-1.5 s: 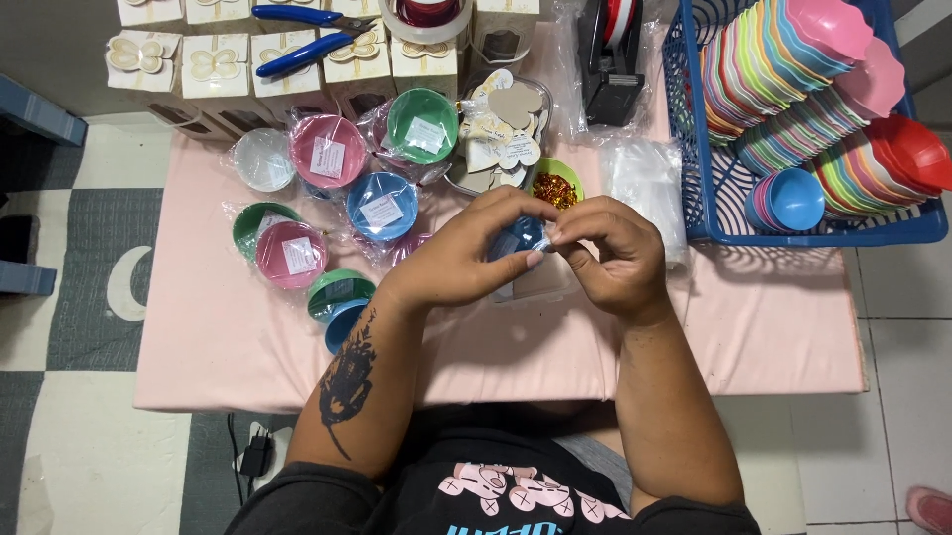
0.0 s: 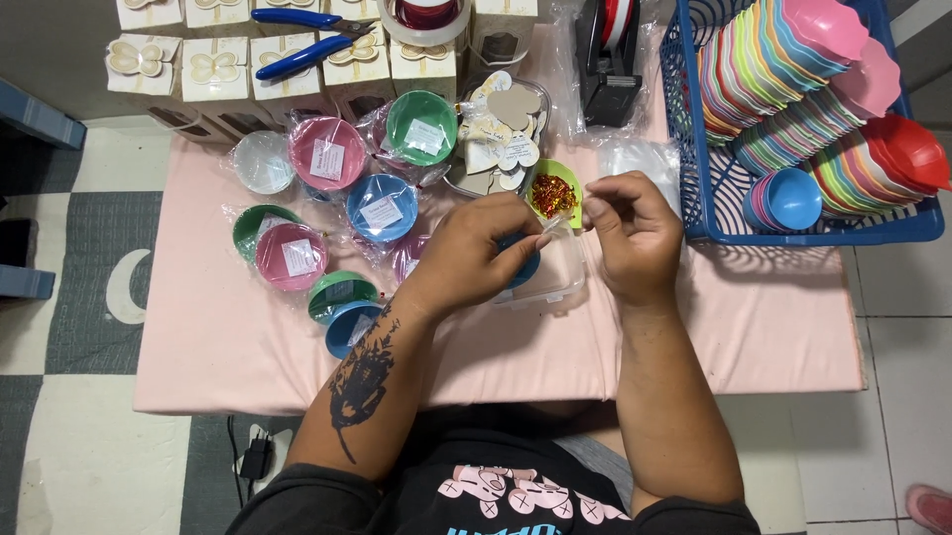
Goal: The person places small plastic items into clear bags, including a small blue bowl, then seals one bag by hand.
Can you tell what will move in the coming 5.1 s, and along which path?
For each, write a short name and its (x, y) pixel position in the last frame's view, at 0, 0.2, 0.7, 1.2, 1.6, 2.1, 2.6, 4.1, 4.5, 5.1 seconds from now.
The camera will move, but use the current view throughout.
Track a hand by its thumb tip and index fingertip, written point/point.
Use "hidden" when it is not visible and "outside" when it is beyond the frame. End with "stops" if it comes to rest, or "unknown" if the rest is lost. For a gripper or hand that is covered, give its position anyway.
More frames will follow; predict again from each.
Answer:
small blue bowl in clear bag: (515, 257) (517, 249) (525, 253) (503, 235) (509, 240) (512, 236) (515, 242) (509, 232) (513, 240) (515, 242)
gold twist tie: hidden hidden hidden hidden hidden hidden (562, 183) (536, 190) stops
left hand: (540, 239)/(541, 241) (537, 238)/(537, 240) (544, 238)/(542, 236) (514, 196)/(518, 203) (526, 204)/(528, 210) (524, 202)/(526, 207) (529, 202)/(531, 210) (519, 194)/(523, 193) (526, 196)/(536, 198) (516, 190)/(535, 180)
right hand: (594, 195)/(596, 187) (542, 237)/(550, 193) (567, 208)/(567, 209) (575, 181)/(571, 174) (569, 193)/(567, 192) (565, 190)/(566, 184) (568, 177)/(571, 171) (536, 194)/(540, 167) (539, 195)/(545, 172) (528, 194)/(550, 172)

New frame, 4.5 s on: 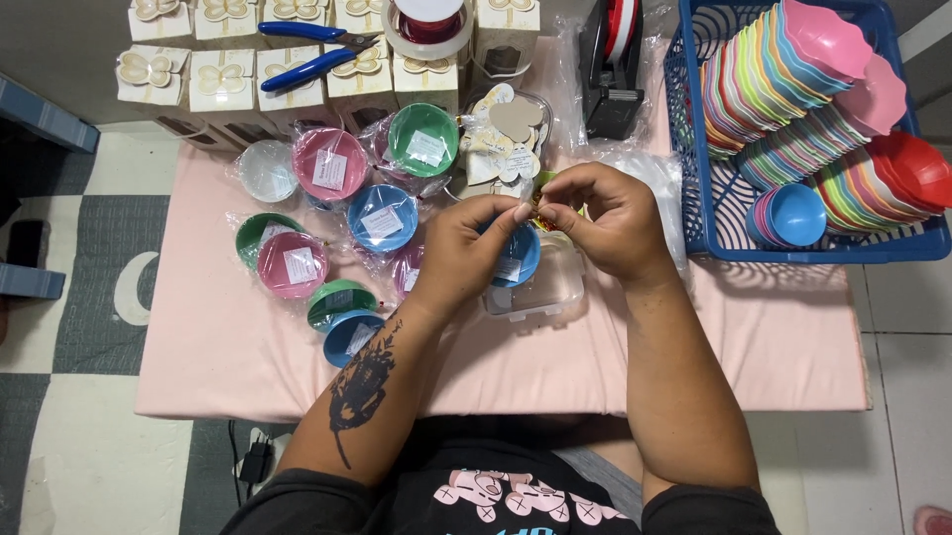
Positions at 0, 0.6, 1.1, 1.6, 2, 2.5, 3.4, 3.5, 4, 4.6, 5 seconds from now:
small blue bowl in clear bag: (512, 253) (514, 255) (521, 255) (521, 253) (515, 240) (514, 242) (504, 235) (504, 235) (508, 235) (518, 230) (517, 232)
left hand: (526, 209)/(536, 211) (515, 204)/(534, 195) (520, 217)/(540, 193) (513, 220)/(538, 199) (514, 213)/(522, 200) (519, 207)/(523, 199) (511, 203)/(512, 206) (513, 204)/(513, 207) (516, 205)/(515, 199) (519, 205)/(533, 201) (518, 202)/(530, 194)
right hand: (539, 208)/(546, 185) (528, 206)/(551, 185) (524, 207)/(542, 160) (523, 211)/(528, 192) (529, 202)/(535, 197) (533, 195)/(542, 196) (522, 208)/(523, 194) (524, 206)/(527, 196) (533, 197)/(530, 192) (532, 196)/(532, 189) (533, 194)/(536, 187)

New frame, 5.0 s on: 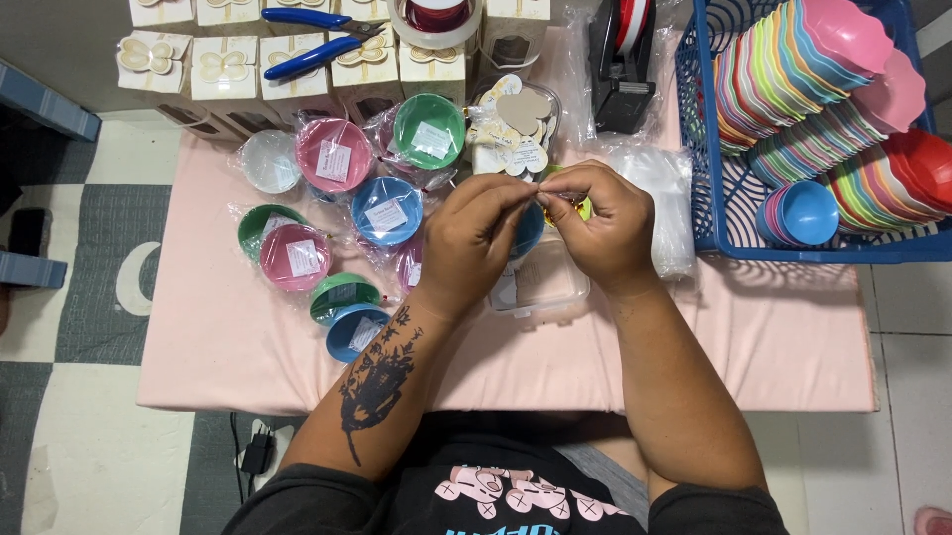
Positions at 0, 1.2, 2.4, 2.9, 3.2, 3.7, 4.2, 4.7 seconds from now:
small blue bowl in clear bag: (524, 227) (515, 243) (516, 243) (517, 241) (518, 245) (518, 247) (520, 247) (520, 219)
right hand: (541, 188)/(543, 181) (537, 207)/(540, 173) (539, 202)/(544, 177) (542, 200)/(546, 177) (538, 203)/(543, 179) (539, 207)/(539, 181) (547, 201)/(547, 178) (537, 199)/(540, 193)

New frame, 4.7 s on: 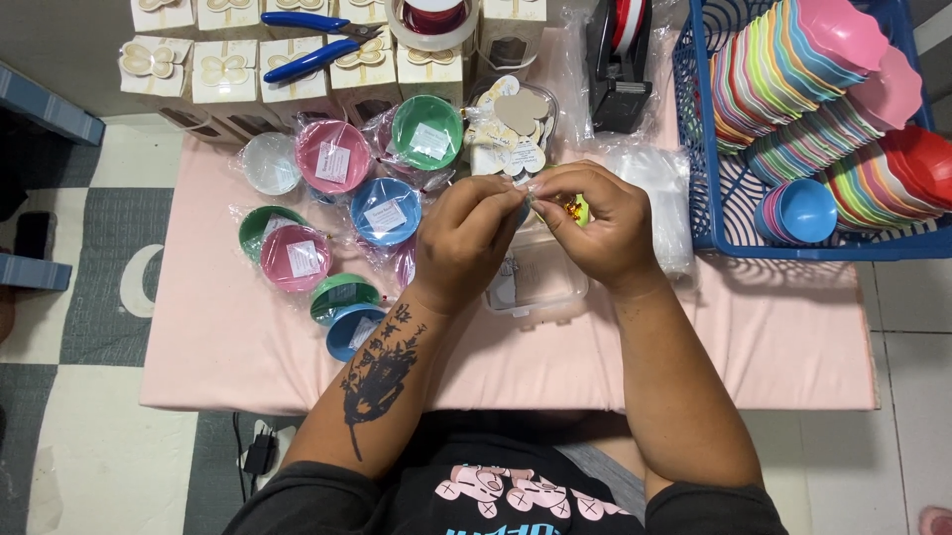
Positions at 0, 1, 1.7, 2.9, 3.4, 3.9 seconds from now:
left hand: (517, 190)/(521, 193) (521, 195)/(527, 193) (520, 195)/(527, 195) (530, 204)/(524, 199) stops

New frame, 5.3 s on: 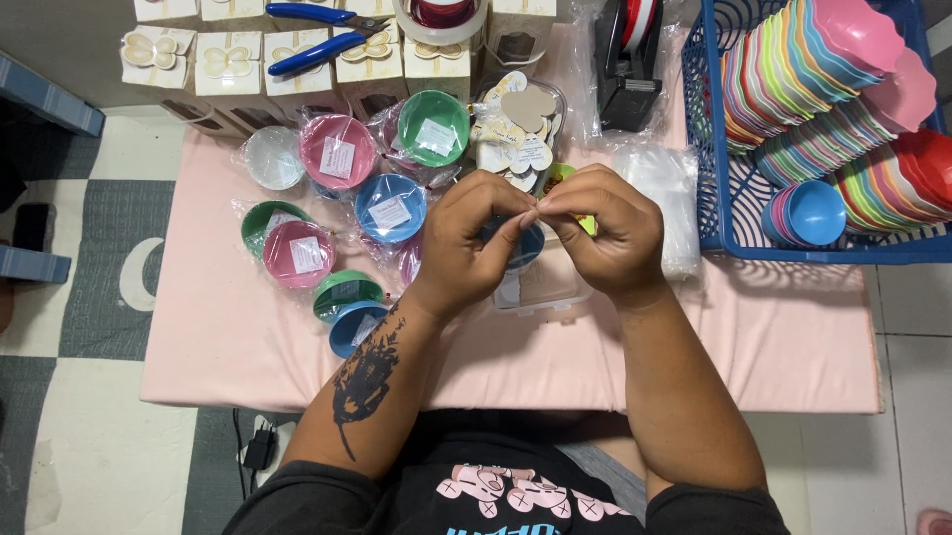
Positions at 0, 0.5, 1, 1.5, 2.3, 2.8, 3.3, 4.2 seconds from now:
small blue bowl in clear bag: (515, 238) (524, 243) (540, 217) (546, 209) (216, 152) (276, 163) stops
gold twist tie: (535, 210) (542, 199) (576, 187) (580, 178) hidden hidden hidden hidden
left hand: (533, 210)/(533, 211) (526, 205)/(528, 202) (551, 221)/(537, 178) (568, 237)/(558, 173) (268, 170)/(220, 155) (238, 152)/(235, 152) (182, 151)/(217, 152) (554, 288)/(571, 274)
right hand: (540, 204)/(541, 209) (561, 194)/(563, 176) (582, 176)/(585, 185) (595, 164)/(578, 168) (590, 185)/(569, 155) (579, 185)/(564, 158) (572, 186)/(562, 164) (715, 208)/(712, 202)

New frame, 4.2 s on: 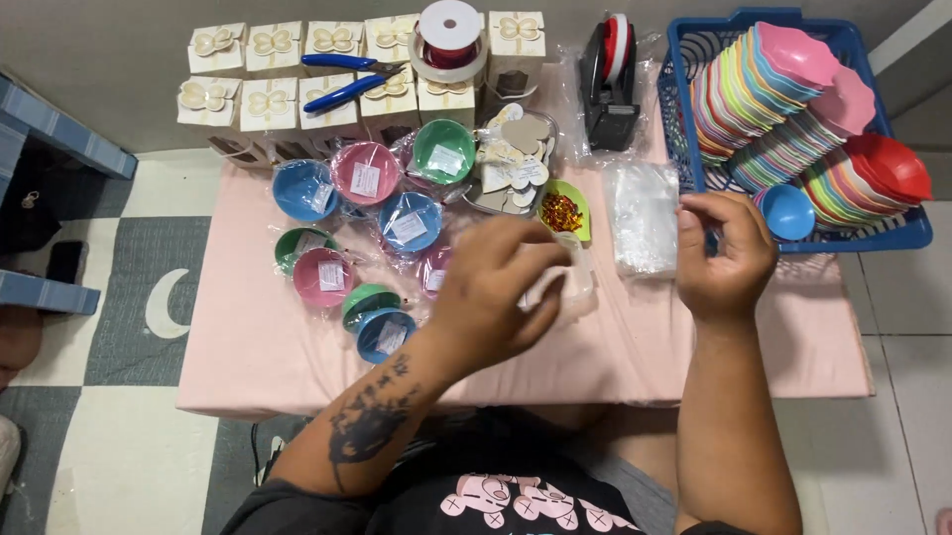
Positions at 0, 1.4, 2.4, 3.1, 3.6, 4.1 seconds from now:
left hand: (555, 278)/(568, 263) (647, 256)/(638, 260) (657, 255)/(646, 256) (660, 257)/(651, 256) (652, 261)/(651, 258) (649, 252)/(640, 257)
right hand: (688, 205)/(686, 201) (693, 262)/(677, 265) (685, 265)/(673, 244) (682, 264)/(679, 264) (695, 270)/(684, 254) (677, 270)/(673, 244)

